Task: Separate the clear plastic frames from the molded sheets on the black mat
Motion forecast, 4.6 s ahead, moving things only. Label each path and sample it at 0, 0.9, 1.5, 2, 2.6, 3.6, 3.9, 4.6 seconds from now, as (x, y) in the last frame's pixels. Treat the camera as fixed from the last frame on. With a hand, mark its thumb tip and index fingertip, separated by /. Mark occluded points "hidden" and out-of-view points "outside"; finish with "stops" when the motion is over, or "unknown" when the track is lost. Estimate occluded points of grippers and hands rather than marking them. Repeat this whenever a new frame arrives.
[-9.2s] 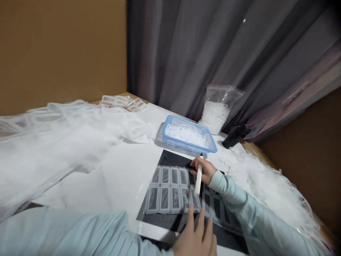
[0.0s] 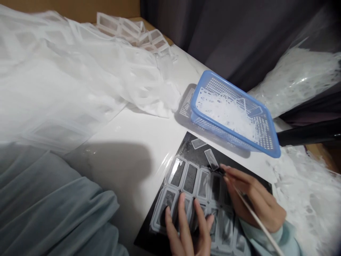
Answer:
long flat metal tool: (253, 215) (244, 220) (298, 205) (284, 238) (275, 239) (275, 243) (277, 244) outside
small clear plastic frame: (205, 183) (203, 183) (223, 162) stops
right hand: (227, 187)/(223, 176) (219, 194)/(212, 187) (250, 171)/(250, 173) (235, 212)/(236, 217) (227, 210)/(229, 214) (227, 213)/(227, 215) (228, 213)/(228, 215) (234, 209)/(230, 212)

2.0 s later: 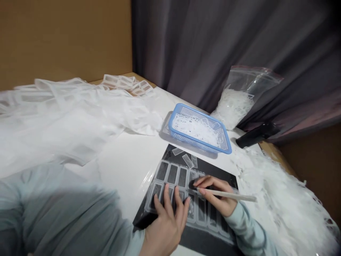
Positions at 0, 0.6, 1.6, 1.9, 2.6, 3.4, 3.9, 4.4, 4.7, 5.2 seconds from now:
long flat metal tool: (224, 194) (223, 199) (222, 201) (223, 201) (226, 212) (236, 203) (236, 204) (237, 211) (234, 217) (236, 210)
small clear plastic frame: hidden hidden (192, 180) (192, 180) (192, 181) (200, 174) stops
left hand: (180, 223)/(191, 199) (179, 227)/(192, 201) (183, 227)/(192, 204) stops
right hand: (200, 189)/(200, 191) (198, 192)/(197, 193) (198, 194)/(197, 194) (198, 193)/(197, 193) (202, 190)/(198, 190) (209, 194)/(208, 196) (208, 195)/(208, 197) (208, 195)/(206, 197) (207, 195)/(203, 193) (213, 188)/(210, 185)

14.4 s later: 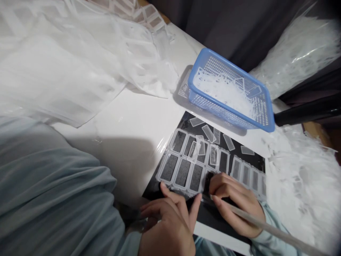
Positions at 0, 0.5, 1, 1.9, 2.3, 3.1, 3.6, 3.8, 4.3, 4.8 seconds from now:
long flat metal tool: (266, 228) (246, 227) (317, 211) (283, 229) (286, 248) (312, 204) (292, 200) (294, 222) outside (294, 219)
small clear plastic frame: (209, 185) (212, 181) (264, 152) (248, 151) stops
small clear plastic frame: hidden hidden hidden (240, 168) (240, 168) (240, 168) (240, 168) (242, 168) (291, 165) (285, 163)
right hand: (218, 199)/(218, 208) (223, 188)/(218, 193) (278, 169)/(281, 175) (237, 205)/(239, 213) (235, 206)/(233, 211) (263, 173)/(267, 183) (252, 180)/(255, 189) (253, 183)/(251, 187) (302, 176)/(302, 185) (252, 210)/(261, 221)

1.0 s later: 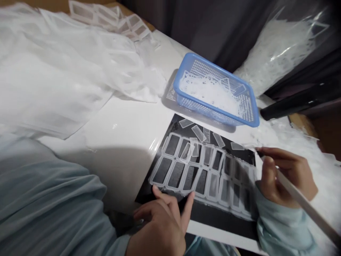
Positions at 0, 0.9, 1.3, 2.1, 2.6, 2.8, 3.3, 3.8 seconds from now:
long flat metal tool: (298, 197) (269, 218) (273, 235) (294, 191) (278, 189) (280, 210) (339, 202) (280, 207)
small clear plastic frame: (251, 147) (238, 147) stops
small clear plastic frame: hidden (230, 164) (230, 164) (230, 164) (230, 164) (232, 164) (275, 157) (270, 156)
left hand: (175, 215)/(191, 191) (197, 231)/(206, 212) (196, 233)/(205, 215) (208, 225)/(216, 212) (217, 221)/(229, 184) (217, 218)/(228, 184) (216, 216)/(229, 185) (217, 215)/(224, 204)
right hand: (263, 161)/(266, 167) (227, 200)/(230, 208) (225, 201)/(224, 206) (250, 167)/(255, 176) (241, 175)/(244, 183) (242, 177)/(240, 182) (284, 166)/(285, 175) (242, 203)/(251, 213)

